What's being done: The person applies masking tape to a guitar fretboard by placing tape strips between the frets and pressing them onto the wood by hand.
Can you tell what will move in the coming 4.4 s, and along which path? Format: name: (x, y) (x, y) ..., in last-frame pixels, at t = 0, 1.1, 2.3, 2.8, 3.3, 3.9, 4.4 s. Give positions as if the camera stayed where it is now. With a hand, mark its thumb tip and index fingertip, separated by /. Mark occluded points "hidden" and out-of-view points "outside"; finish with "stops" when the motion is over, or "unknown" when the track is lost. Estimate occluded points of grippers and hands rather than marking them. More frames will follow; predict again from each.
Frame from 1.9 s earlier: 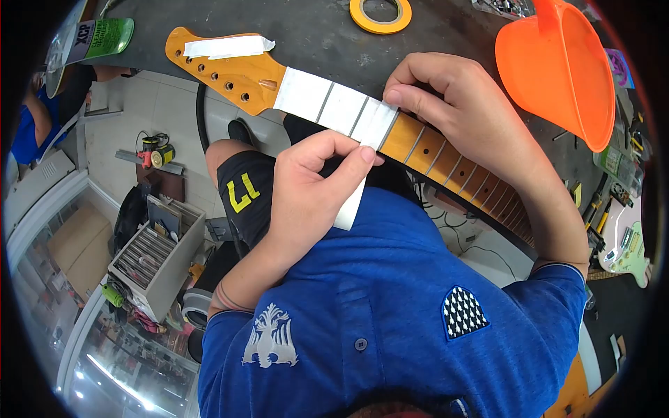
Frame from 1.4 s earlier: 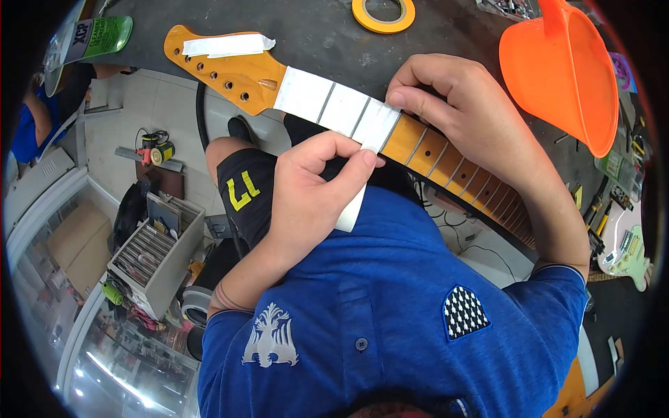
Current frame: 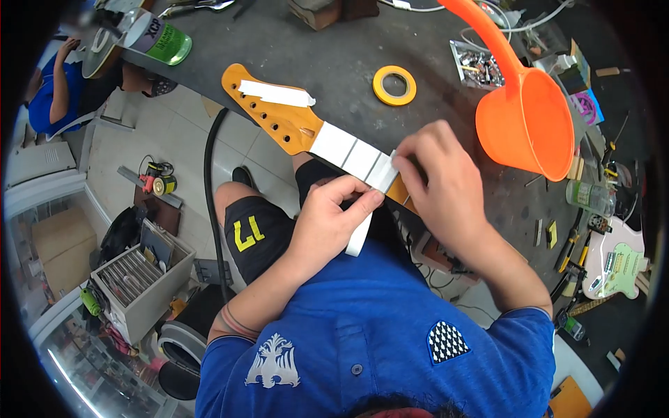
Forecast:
white masking tape roll: (358, 236) (371, 216) (448, 142) (408, 137) stops
left hand: (378, 196)/(378, 196) (370, 199)/(361, 196) (93, 351)/(25, 268) unknown
right hand: (399, 160)/(404, 148) (377, 195)/(388, 189) (420, 209)/(439, 202) unknown

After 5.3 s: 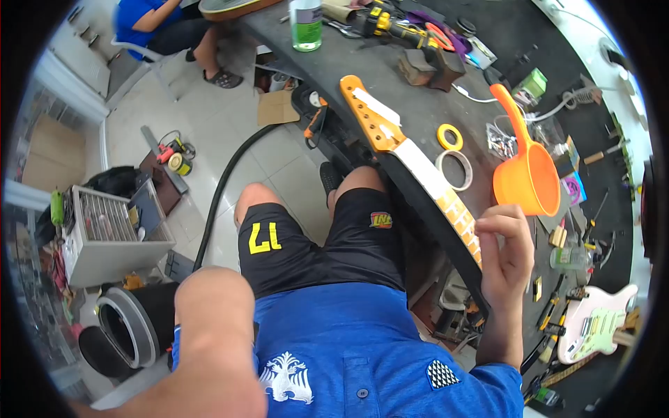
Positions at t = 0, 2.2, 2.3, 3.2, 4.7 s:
white masking tape roll: (454, 170) (454, 170) (454, 170) (454, 170) (431, 186)
wooden guitar neck: (443, 196) (443, 196) (443, 196) (443, 196) (432, 182)

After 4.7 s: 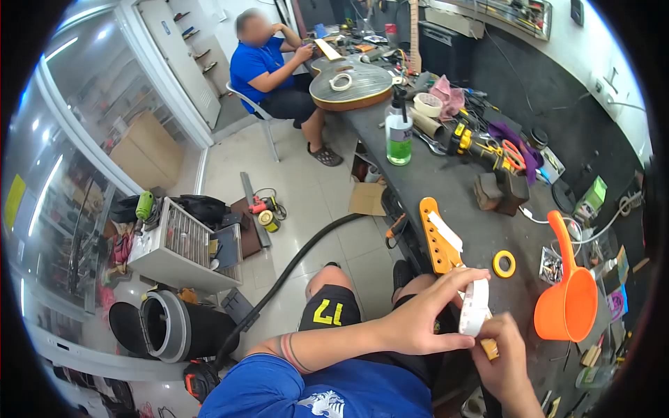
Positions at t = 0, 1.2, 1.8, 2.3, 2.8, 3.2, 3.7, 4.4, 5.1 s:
white masking tape roll: (474, 307) (438, 324) (430, 340) (429, 358) (414, 363) (412, 365) (411, 368) stops
wooden guitar neck: (467, 308) (480, 320) (472, 315) (474, 308) stops
left hand: (467, 343)/(483, 268) (439, 339)/(461, 300) (446, 346)/(469, 313) (455, 357)/(475, 324) (464, 329)/(461, 330) (464, 320)/(464, 324) stops
right hand: (464, 350)/(475, 343) (480, 356)/(502, 335) (476, 348)/(497, 327) (480, 333)/(483, 332) (492, 302)/(493, 307) (489, 299)/(490, 306) stops

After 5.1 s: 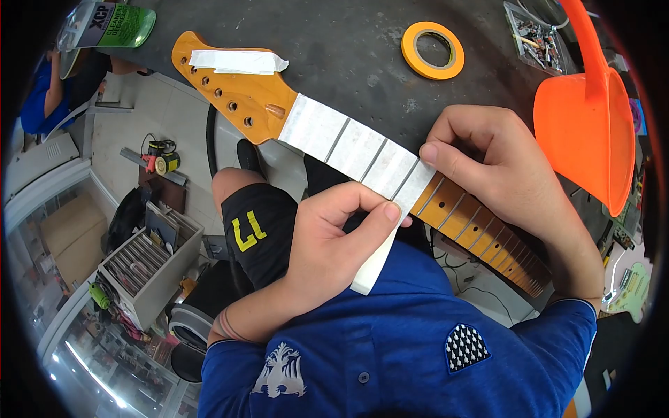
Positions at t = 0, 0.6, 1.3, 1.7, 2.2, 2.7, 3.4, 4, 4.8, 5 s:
white masking tape roll: (369, 270) (369, 269) (370, 257) (372, 254) (367, 249) (358, 254) (378, 306) (378, 276) stops
left hand: (393, 208)/(400, 215) (391, 209)/(399, 215) (393, 204)/(395, 211) (396, 205)/(396, 211) (393, 213)/(399, 202) (378, 214)/(369, 210) (381, 299)/(413, 285) (401, 223)/(405, 216) (408, 224)/(407, 227) (407, 224)/(406, 227)
right hand: (426, 153)/(442, 163) (427, 156)/(443, 161) (426, 173)/(433, 168) (415, 182)/(434, 176) (403, 212)/(418, 191) (402, 206)/(418, 198) (393, 305)/(407, 289) (442, 161)/(452, 165) stops

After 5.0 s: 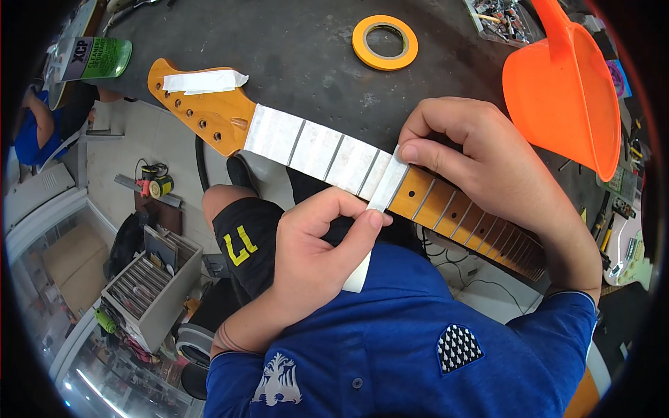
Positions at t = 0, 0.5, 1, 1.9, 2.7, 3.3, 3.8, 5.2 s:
white masking tape roll: (356, 271) (356, 272) (356, 269) (355, 252) (352, 271) (370, 294) (375, 275) (376, 274)
left hand: (378, 218)/(378, 221) (374, 216)/(379, 220) (374, 215)/(378, 216) (372, 206)/(374, 202) (362, 277)/(373, 253) (394, 248)/(395, 238) (394, 219)/(397, 223) (399, 220)/(402, 223)
right hand: (403, 150)/(413, 150) (405, 152)/(414, 150) (404, 151)/(414, 149) (387, 210)/(386, 178) (386, 281)/(384, 247) (423, 192)/(438, 192) (422, 160)/(437, 163) (422, 155)/(434, 157)

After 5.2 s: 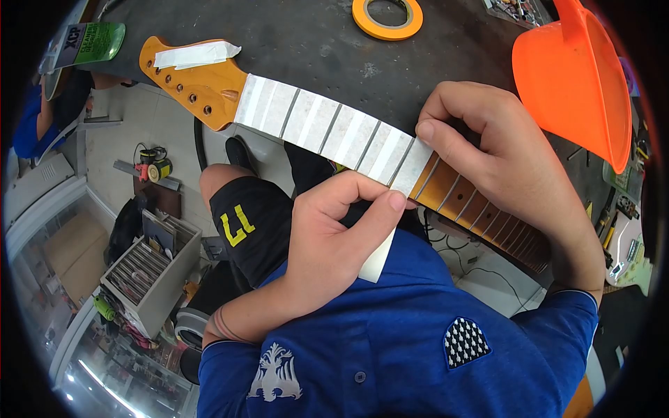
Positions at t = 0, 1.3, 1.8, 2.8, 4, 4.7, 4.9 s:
white masking tape roll: (374, 258) (372, 258) (371, 253) (369, 243) (362, 283) (382, 289) (398, 282)
right hand: (427, 129)/(439, 133) (426, 129)/(437, 133) (426, 133)/(438, 130) (408, 173)/(414, 150) (390, 311)/(389, 265) (450, 173)/(463, 175) (460, 165)/(471, 164)

